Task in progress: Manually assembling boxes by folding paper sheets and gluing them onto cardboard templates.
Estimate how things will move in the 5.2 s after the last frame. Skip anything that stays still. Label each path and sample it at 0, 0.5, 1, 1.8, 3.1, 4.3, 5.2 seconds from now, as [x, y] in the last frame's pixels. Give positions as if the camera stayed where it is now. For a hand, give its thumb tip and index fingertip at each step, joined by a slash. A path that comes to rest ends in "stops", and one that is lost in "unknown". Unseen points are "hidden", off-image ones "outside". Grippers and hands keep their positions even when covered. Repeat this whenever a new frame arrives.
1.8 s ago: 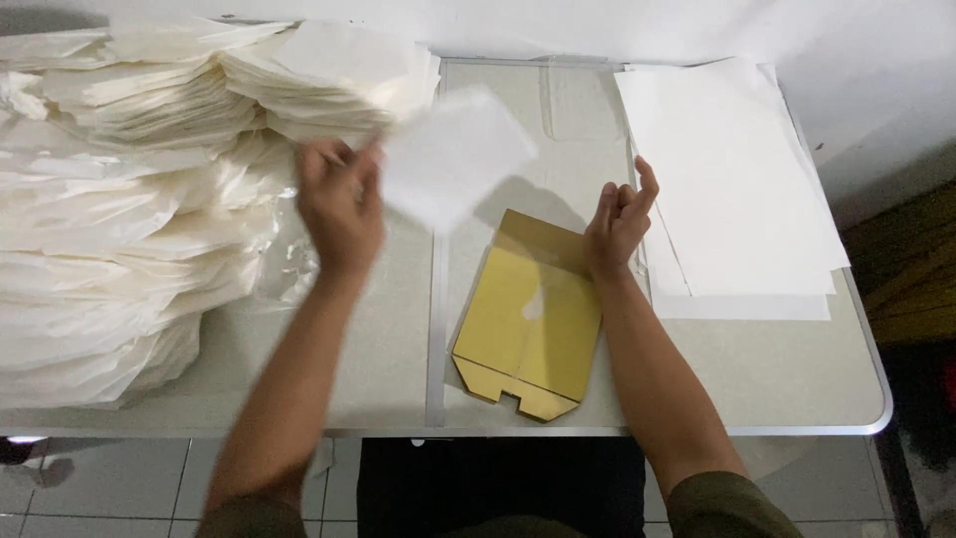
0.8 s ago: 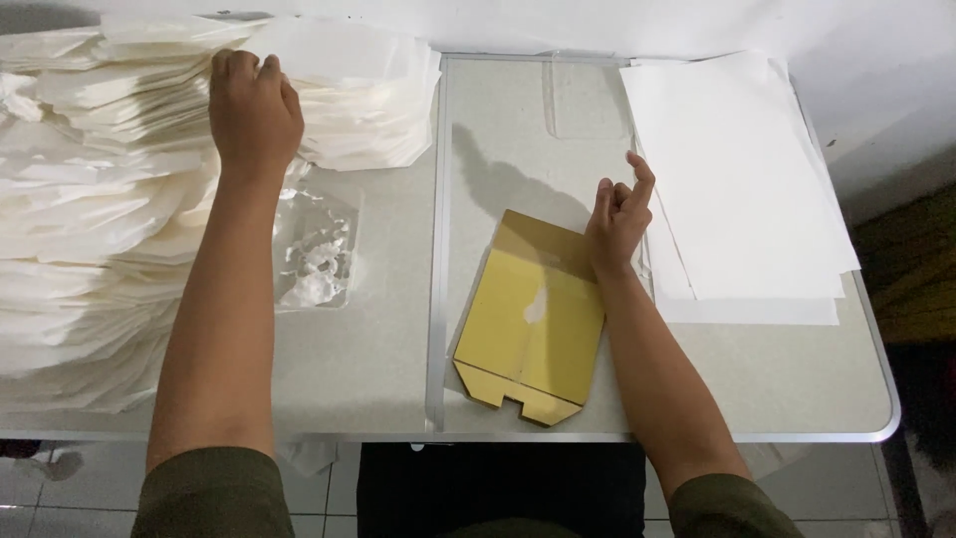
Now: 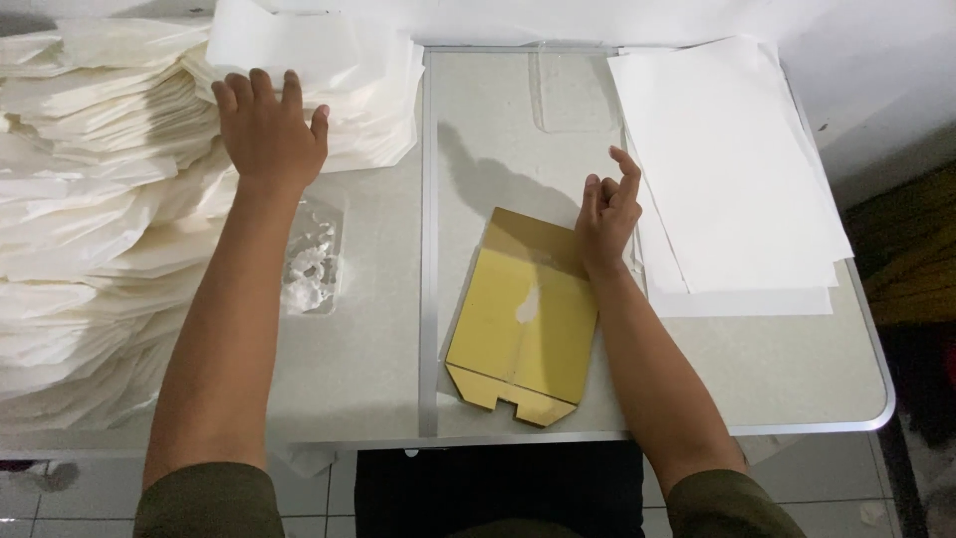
yellow cardboard template: [524, 314] [524, 314] [524, 310] [506, 278] [500, 280] [490, 305] [544, 269]
white paper sheet: [726, 161] [726, 161] [726, 161] [709, 170] [623, 158] [451, 178] [447, 170]
left hand: [323, 108]/[287, 76] [343, 99]/[293, 35] [539, 286]/[525, 238] [482, 241]/[461, 199] [481, 221]/[466, 184] [372, 211]/[336, 180] [388, 213]/[377, 204]
right hand: [600, 179]/[609, 153] [599, 180]/[608, 155] [620, 178]/[636, 152] [635, 197]/[673, 153] [576, 201]/[592, 166] [511, 246]/[531, 185] [591, 216]/[667, 139]

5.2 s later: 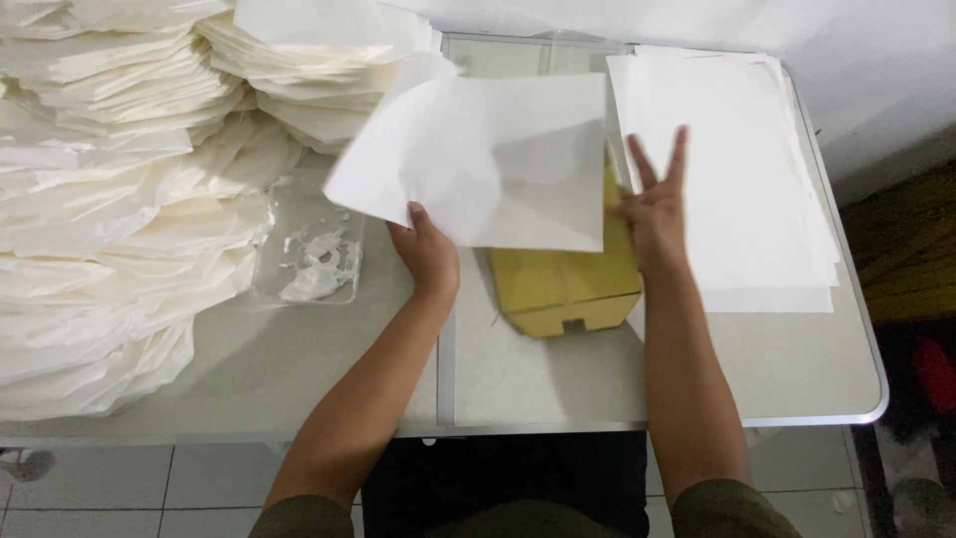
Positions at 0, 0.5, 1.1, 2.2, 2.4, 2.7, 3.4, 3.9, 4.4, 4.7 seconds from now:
yellow cardboard template: [565, 262] [804, 143] [600, 180] [571, 197] stops
white paper sheet: [478, 157] [518, 194] [510, 210] [503, 247] stops
left hand: [414, 199]/[401, 190] [453, 211]/[421, 163] [484, 220]/[492, 179] [489, 234]/[495, 216] stops
right hand: [614, 210]/[693, 136] [829, 222]/outside [653, 202]/[736, 148] [632, 203]/[689, 140] [632, 201]/[686, 138] [626, 199]/[682, 134] [625, 197]/[673, 130] stops

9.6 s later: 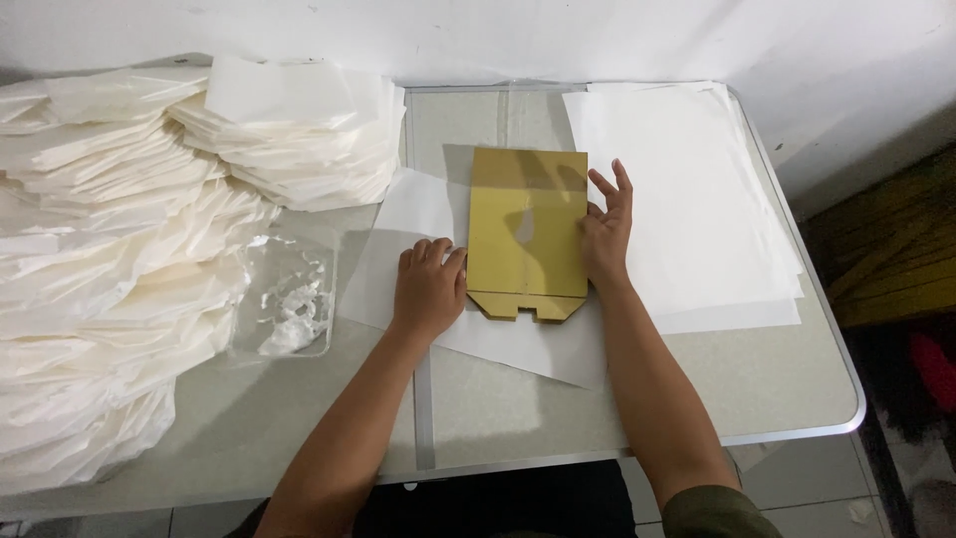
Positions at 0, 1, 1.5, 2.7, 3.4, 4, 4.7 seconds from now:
yellow cardboard template: [527, 232] [527, 231] [528, 229] [524, 232] [522, 234] [520, 229] [506, 226]
white paper sheet: [465, 281] [465, 281] [465, 281] [465, 281] [465, 281] [457, 266] [434, 276]
left hand: [460, 271]/[463, 253] [459, 271]/[464, 252] [458, 268]/[462, 250] [463, 270]/[460, 252] [463, 272]/[458, 256] [464, 271]/[462, 260] [448, 271]/[448, 274]
right hand: [586, 229]/[619, 164] [585, 229]/[620, 163] [583, 226]/[621, 159] [582, 219]/[605, 169] [579, 217]/[598, 169] [574, 215]/[596, 165] [563, 244]/[612, 202]

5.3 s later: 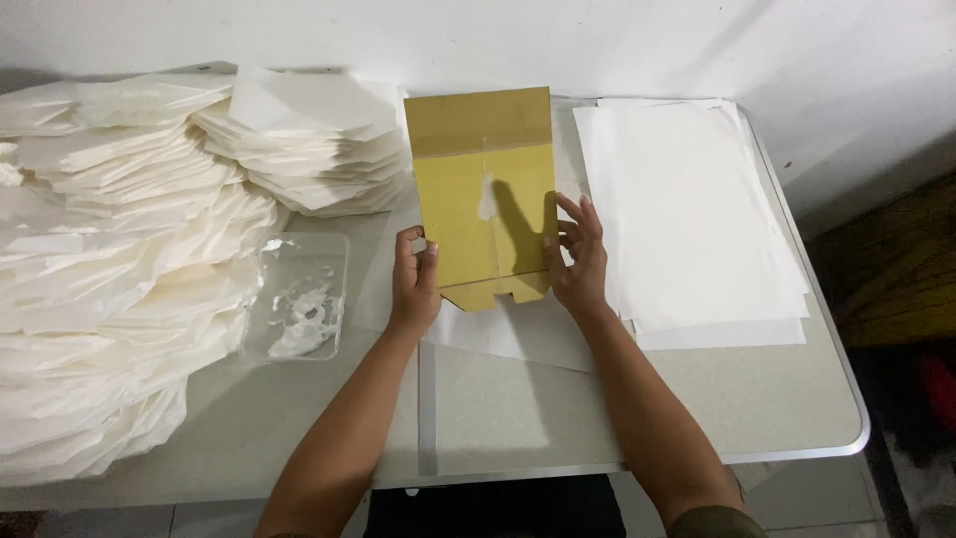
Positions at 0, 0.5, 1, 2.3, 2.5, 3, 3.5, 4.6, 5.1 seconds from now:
yellow cardboard template: [487, 202] [472, 203] [500, 252] [514, 267] [512, 263] [507, 266] [502, 273] [497, 267] [494, 268]
white paper sheet: [485, 321] [485, 321] [485, 321] [501, 313] [503, 318] [504, 312] [501, 313] stops
left hand: [432, 246]/[433, 236] [417, 242]/[416, 219] [453, 264]/[447, 236] [489, 341]/[455, 273] [499, 365]/[451, 280] [497, 373]/[447, 284] [491, 382]/[440, 292] [481, 350]/[443, 276] [472, 341]/[455, 276]
right hand: [550, 237]/[587, 197] [545, 240]/[573, 195] [583, 242]/[592, 190] [524, 350]/[536, 264] [522, 341]/[529, 260] [517, 329]/[522, 254] [513, 342]/[511, 274] [511, 334]/[509, 269] [514, 343]/[510, 278]

